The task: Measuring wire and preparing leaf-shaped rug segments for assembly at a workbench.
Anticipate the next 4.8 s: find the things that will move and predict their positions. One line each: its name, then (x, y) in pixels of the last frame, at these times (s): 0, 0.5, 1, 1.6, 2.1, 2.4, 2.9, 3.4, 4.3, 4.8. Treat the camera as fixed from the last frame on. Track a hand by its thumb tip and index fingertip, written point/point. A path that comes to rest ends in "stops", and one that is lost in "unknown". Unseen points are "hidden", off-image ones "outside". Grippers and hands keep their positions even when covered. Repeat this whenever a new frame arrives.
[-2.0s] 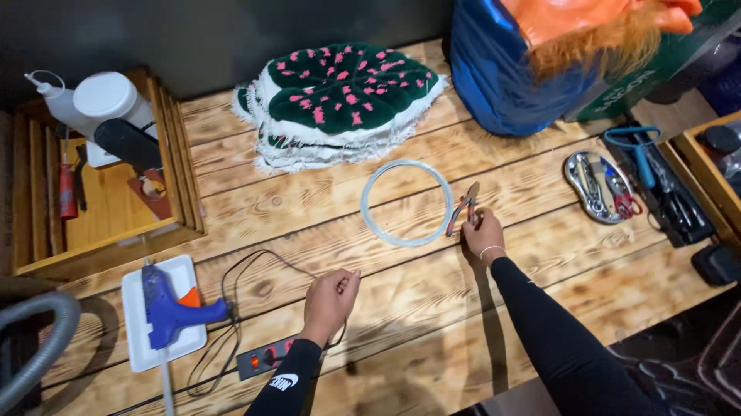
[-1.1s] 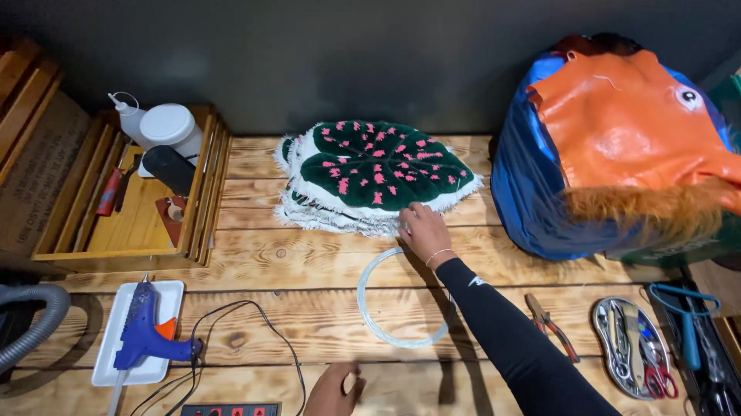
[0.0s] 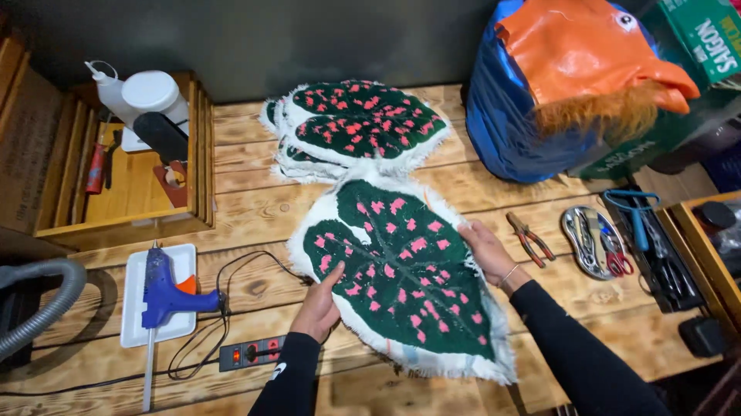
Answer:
coil of silver wire: (389, 209) (389, 209) (414, 230) (473, 201) (502, 228) (505, 234) (488, 261) (493, 273) (501, 266) (511, 262)
green and pink leaf-shaped rug piece: (402, 275) (398, 325) (413, 321) (408, 308) (437, 306) stops
left hand: (341, 264)/(348, 254) (351, 286)/(356, 280) (360, 293)/(360, 283) (349, 281)/(349, 273) (461, 244)/(434, 216) (456, 237)/(456, 230) (454, 255)/(454, 257) (458, 263)/(460, 268) (494, 248)/(492, 245) (513, 241)/(508, 236)
right hand: (460, 227)/(454, 231) (438, 274)/(434, 255) (454, 268)/(445, 255) (517, 188)/(511, 184) (569, 186)/(551, 206) (574, 195)/(561, 209) (538, 233)/(536, 233) (550, 247)/(545, 241) (520, 313)/(514, 303) (544, 298)/(537, 281)

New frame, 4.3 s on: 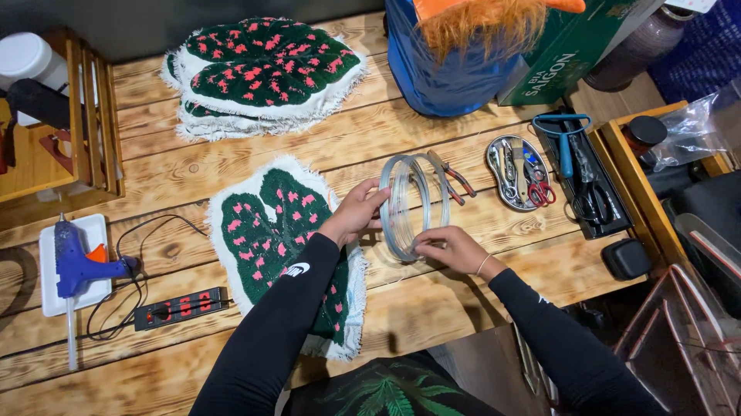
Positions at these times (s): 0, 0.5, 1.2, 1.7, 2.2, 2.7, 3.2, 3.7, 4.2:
coil of silver wire: (411, 208) (419, 202) (431, 203) (417, 205) (404, 212) (391, 218) (389, 212) (384, 207) (387, 203)
left hand: (387, 190)/(390, 186) (406, 180)/(407, 176) (409, 182)/(411, 177) (414, 189)/(409, 201) (375, 183)/(387, 205) (363, 189)/(365, 210) (360, 180)/(356, 207) (352, 176)/(342, 204) (345, 171)/(337, 201)
right hand: (418, 252)/(416, 244) (433, 236)/(431, 220) (491, 211)/(485, 218) (405, 237)/(406, 231) (438, 196)/(438, 195) (445, 184)/(442, 188) (442, 214)/(430, 216) (437, 217)/(435, 218) (446, 190)/(439, 192)

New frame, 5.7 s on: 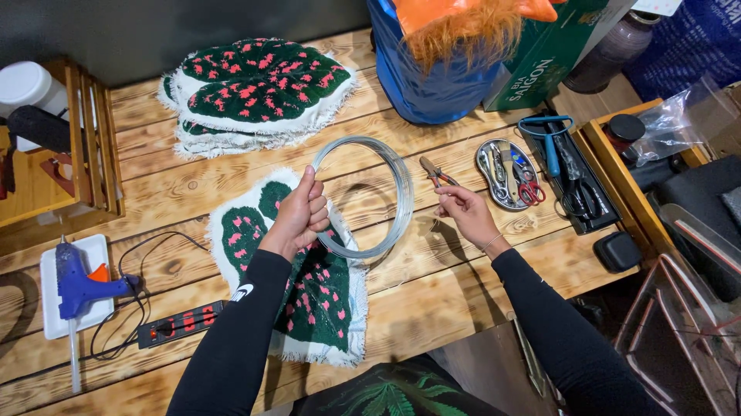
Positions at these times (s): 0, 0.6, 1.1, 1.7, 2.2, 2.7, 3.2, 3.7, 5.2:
coil of silver wire: (362, 198) (367, 199) (372, 200) (369, 198) (370, 199) (365, 205) (409, 224) (419, 237) (463, 261)
left hand: (308, 166)/(309, 196) (314, 166)/(313, 197) (321, 167)/(319, 197) (317, 166)/(315, 196) (316, 166)/(314, 198) (322, 170)/(321, 200) (374, 188)/(371, 215) (384, 199)/(380, 225) (427, 260)/(414, 250)
right hand: (442, 198)/(436, 191) (436, 212)/(432, 196) (433, 213)/(452, 209) (431, 219)/(427, 202) (438, 214)/(431, 210) (454, 202)/(448, 200) (468, 216)/(465, 205) (492, 211)/(486, 206) (512, 248)/(519, 240)

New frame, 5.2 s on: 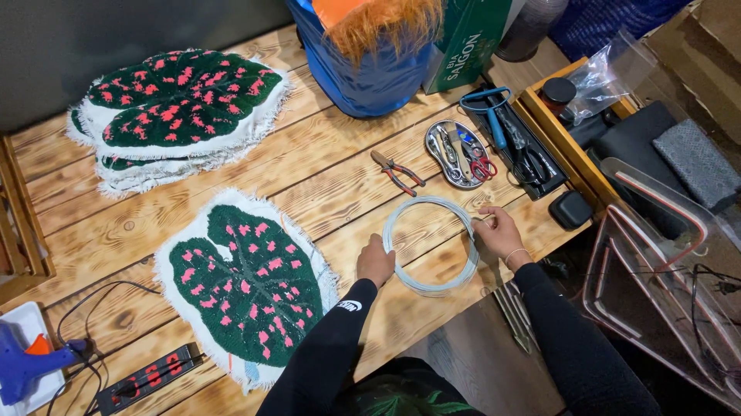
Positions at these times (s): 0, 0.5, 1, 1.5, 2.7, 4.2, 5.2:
green and pink leaf-shaped rug piece: (245, 285) (245, 285) (245, 310) (249, 308) (237, 310) (238, 312) (245, 317)
left hand: (395, 252)/(380, 245) (370, 252)/(358, 243) (239, 331)/(209, 336) (235, 334)/(218, 340) (232, 335)/(229, 328) (262, 336)/(228, 329) (276, 346)/(230, 327)
right hand: (473, 223)/(479, 213) (468, 210)/(472, 201) (316, 262)/(316, 251) (310, 263)/(308, 248) (314, 277)/(300, 259) stops

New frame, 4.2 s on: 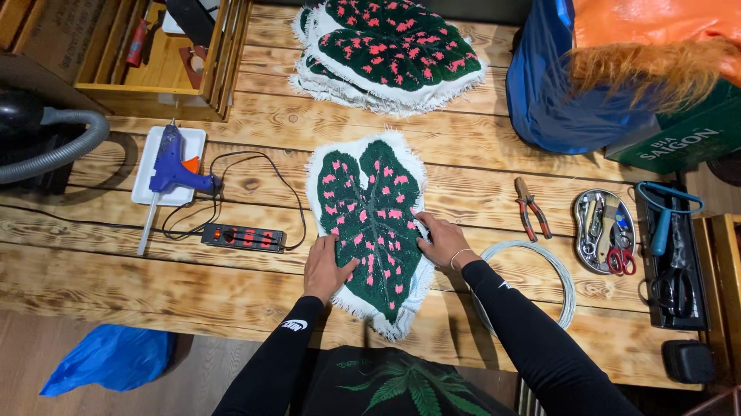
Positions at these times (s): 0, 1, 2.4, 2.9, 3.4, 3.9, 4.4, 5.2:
green and pink leaf-shaped rug piece: (370, 229) (371, 232) (398, 216) (396, 216) (394, 215) (395, 216) (396, 210) (398, 206)
left hand: (356, 262)/(336, 238) (361, 277)/(336, 238) (346, 235)/(339, 241) (357, 248)/(357, 242) (358, 253)/(363, 248) (364, 251)/(364, 247) (377, 268)/(366, 239) (360, 205)/(359, 202)
right hand: (418, 241)/(417, 217) (415, 247)/(415, 217) (446, 224)/(457, 228) (431, 235)/(438, 234) (429, 239)/(434, 240) (418, 236)/(426, 233) (340, 219)/(348, 215) (366, 209)/(366, 206)

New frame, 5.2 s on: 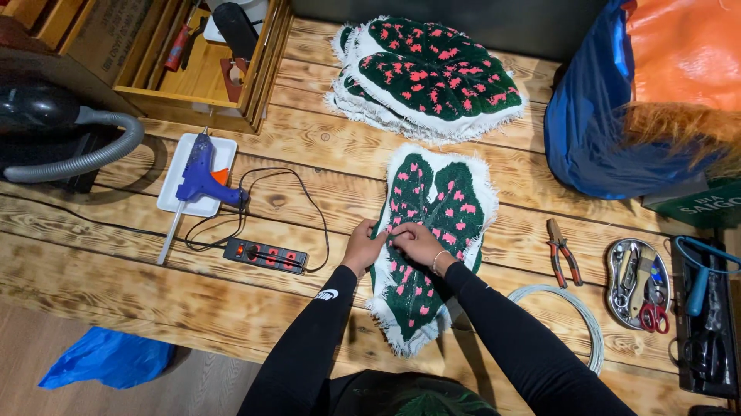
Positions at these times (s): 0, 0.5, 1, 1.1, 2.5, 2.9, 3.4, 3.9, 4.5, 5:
green and pink leaf-shaped rug piece: (428, 240) (506, 205) (509, 200) (510, 198) (495, 236) (471, 240) (456, 239) (466, 232) (492, 228) (493, 232)
left hand: (388, 234)/(387, 231) (460, 247)/(462, 219) (417, 260)/(383, 229) (380, 236)/(379, 229) (348, 208)/(376, 210) (359, 219)/(363, 210) (342, 197)/(334, 181) (344, 196)/(345, 183) (367, 214)/(380, 225) (371, 210)/(392, 217)
right hand: (395, 240)/(394, 236) (490, 213)/(473, 219) (519, 224)/(498, 225) (520, 227)/(500, 229) (601, 347)/(564, 318) (559, 254)/(530, 232) (569, 247)/(546, 229) (551, 238)/(536, 225) (562, 231)/(541, 215) (569, 236)/(546, 215)

